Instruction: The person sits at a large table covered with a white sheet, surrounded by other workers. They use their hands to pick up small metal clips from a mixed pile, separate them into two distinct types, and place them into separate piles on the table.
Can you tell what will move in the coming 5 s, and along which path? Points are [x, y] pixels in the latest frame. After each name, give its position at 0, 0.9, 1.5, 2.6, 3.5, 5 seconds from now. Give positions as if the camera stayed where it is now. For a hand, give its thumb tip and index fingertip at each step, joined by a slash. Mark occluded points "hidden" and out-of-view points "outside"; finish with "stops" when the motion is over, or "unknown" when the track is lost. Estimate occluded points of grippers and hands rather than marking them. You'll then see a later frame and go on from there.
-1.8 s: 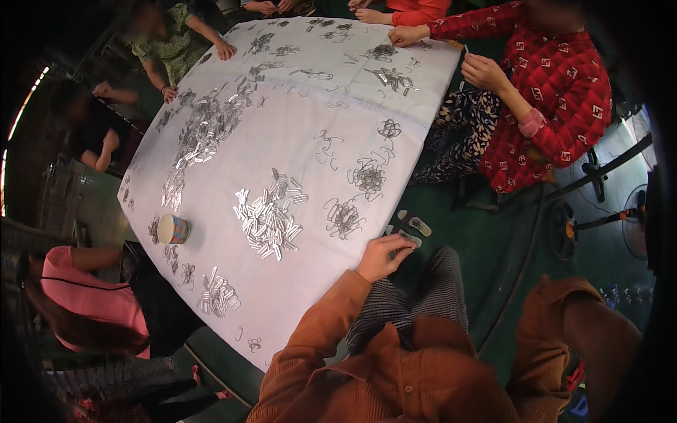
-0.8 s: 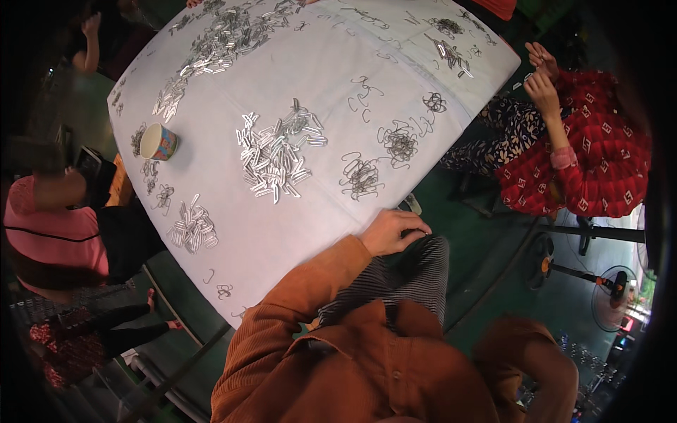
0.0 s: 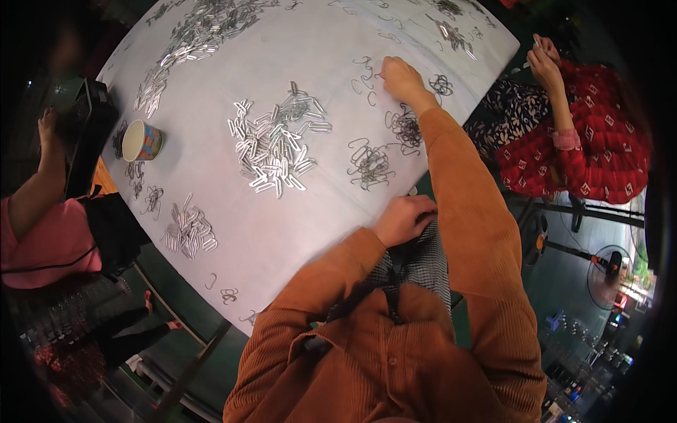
chain of metal clips and hooks: hidden [427, 197] [426, 206] [441, 211] [441, 211] [431, 195]
small wire hook: [380, 75] [433, 193] hidden hidden hidden hidden
left hand: [432, 217]/[437, 210] [423, 203]/[428, 181] [399, 193]/[407, 181] [440, 197]/[438, 187] [434, 214]/[438, 209] [426, 200]/[429, 179]
right hand: [386, 75]/[385, 70] [434, 194]/[433, 194] [442, 200]/[445, 203] [446, 212]/[451, 213] [408, 106]/[406, 103] [437, 196]/[437, 196]

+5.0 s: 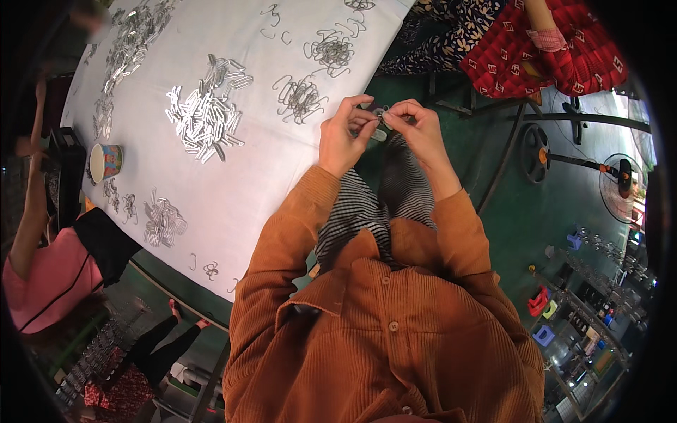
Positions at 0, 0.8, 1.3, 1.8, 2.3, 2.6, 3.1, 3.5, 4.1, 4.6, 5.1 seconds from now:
chain of metal clips and hooks: [379, 116] [373, 122] [380, 127] [384, 129] [388, 132] [386, 126] [381, 117] [382, 114] [382, 109] [372, 110] [370, 114]
flat silver clip: hidden hidden [241, 81] [240, 80] [377, 111] [383, 115] hidden hidden hidden hidden hidden
small wire hook: hidden hidden hidden hidden [266, 35] [266, 35] [266, 35] [268, 36] [365, 82] [375, 101] [374, 102]
left hand: [375, 123]/[369, 100] [244, 88]/[244, 83] [240, 86]/[238, 81] [239, 86]/[238, 79] [373, 107]/[370, 101] [377, 111]/[376, 104] [378, 124]/[379, 118] [382, 131]/[384, 119] [377, 116]/[378, 109] [367, 110]/[368, 102] [365, 109]/[365, 102]
right hand: [385, 116]/[387, 116] [383, 118]/[388, 119] [387, 122]/[393, 124] [386, 126]/[393, 129] [392, 128]/[397, 128] [389, 127]/[395, 126] [392, 94]/[388, 87] [275, 35]/[279, 34] [376, 72]/[373, 74] [376, 103]/[374, 105] [375, 103]/[376, 106]

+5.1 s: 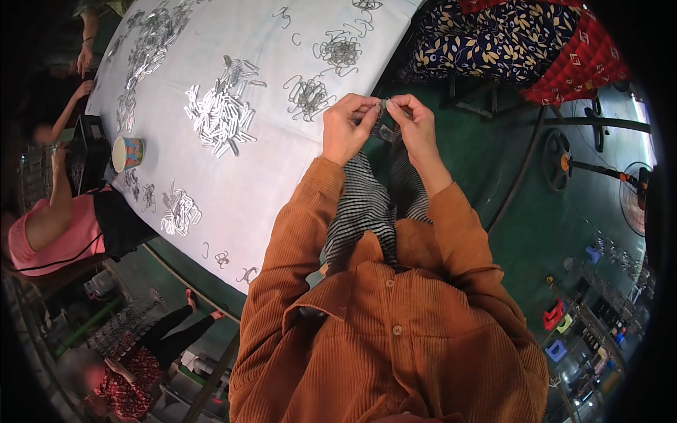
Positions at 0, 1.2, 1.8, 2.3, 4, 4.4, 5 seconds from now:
chain of metal clips and hooks: [381, 114] [384, 117] [382, 122] [395, 118] [390, 107] [380, 121] [381, 122]
flat silver clip: hidden [283, 71] [380, 103] hidden hidden hidden hidden
flat silver clip: hidden hidden hidden hidden hidden [257, 74] [299, 73]
left hand: [376, 110]/[376, 102] [281, 69]/[279, 66] [378, 106]/[377, 100] [391, 122]/[390, 116] [384, 113]/[384, 103] [259, 82]/[259, 76] [304, 73]/[305, 64]
right hand: [386, 103]/[387, 106] [390, 108]/[392, 110] [386, 116]/[392, 118] [350, 41]/[344, 39] [396, 101]/[396, 100] [401, 107]/[401, 109] [398, 113]/[402, 116]

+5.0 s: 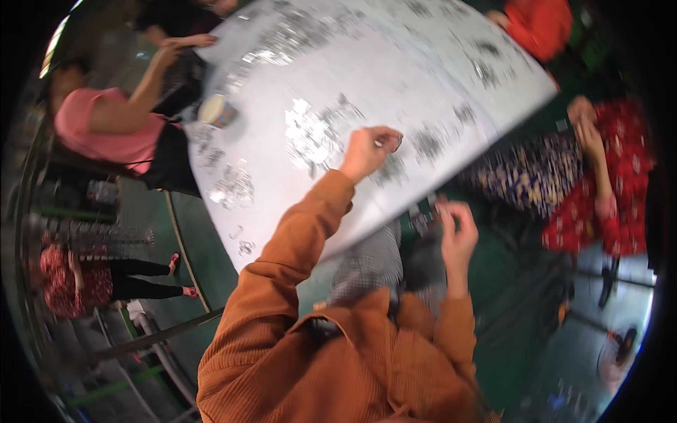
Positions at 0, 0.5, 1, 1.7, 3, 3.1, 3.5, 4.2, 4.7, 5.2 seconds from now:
chain of metal clips and hooks: [428, 211] [434, 219] [442, 211] hidden [437, 211] [437, 211] [435, 208] [435, 208] [440, 206] [441, 216]
flat silver clip: [387, 142] [442, 201] [443, 208] hidden hidden hidden hidden hidden hidden hidden
small wire hook: hidden hidden hidden [445, 69] [445, 208] [444, 205] [442, 200] [442, 202] [444, 199] hidden
left hand: [391, 144]/[395, 138] [439, 203]/[440, 195] [437, 209]/[440, 204] [445, 221]/[447, 216] [435, 208]/[438, 201] [435, 206]/[437, 202] [435, 205]/[437, 201] [434, 202]/[437, 197] [437, 209]/[439, 203] [348, 118]/[351, 115]
right hand: [444, 211]/[446, 214] [441, 217]/[444, 220] [443, 216]/[445, 217] [446, 71]/[447, 70] [447, 211]/[445, 210] [446, 208]/[444, 206] [441, 203]/[442, 202] [443, 204]/[444, 202] [447, 202]/[448, 199] [449, 213]/[450, 210]

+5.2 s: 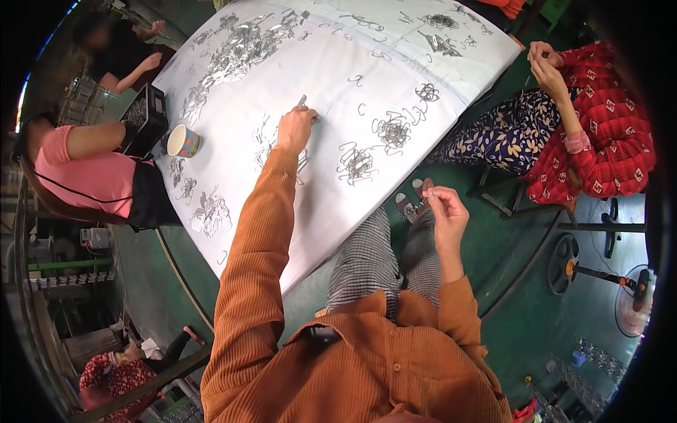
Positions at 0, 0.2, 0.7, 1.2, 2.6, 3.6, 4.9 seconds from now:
chain of metal clips and hooks: [422, 202] [423, 201] [417, 204] [421, 204] hidden [438, 210] [546, 239]
flat silver clip: [316, 117] [318, 115] [332, 128] [426, 192] hidden hidden hidden
small wire hook: hidden hidden hidden hidden [387, 48] [447, 196] hidden
left hand: [312, 119]/[315, 116] [312, 115]/[315, 114] [327, 131]/[330, 127] [420, 198]/[419, 188] [415, 231]/[428, 218] [435, 203]/[440, 190] [418, 157]/[439, 141]
right hand: [431, 197]/[431, 194] [431, 198]/[432, 197] [425, 204]/[425, 203] [419, 210]/[421, 208] [387, 48]/[390, 48] [448, 202]/[445, 200] [591, 240]/[589, 232]

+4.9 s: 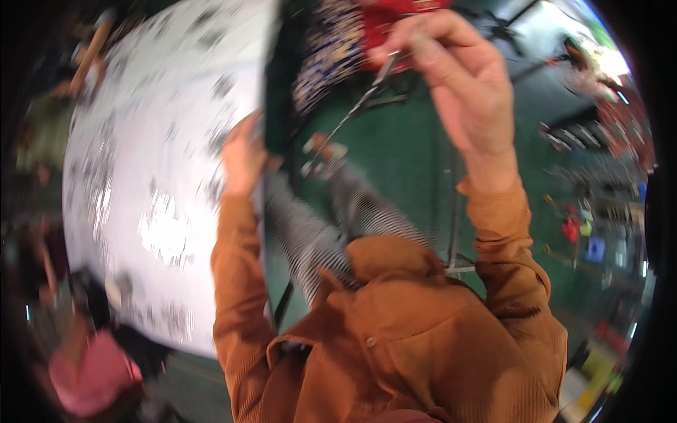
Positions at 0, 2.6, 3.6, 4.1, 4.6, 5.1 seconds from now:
left hand: [257, 139]/[258, 111] [284, 112]/[284, 71] [170, 152]/[162, 141] [228, 145]/[205, 125] [233, 143]/[229, 134] [223, 133]/[234, 103]

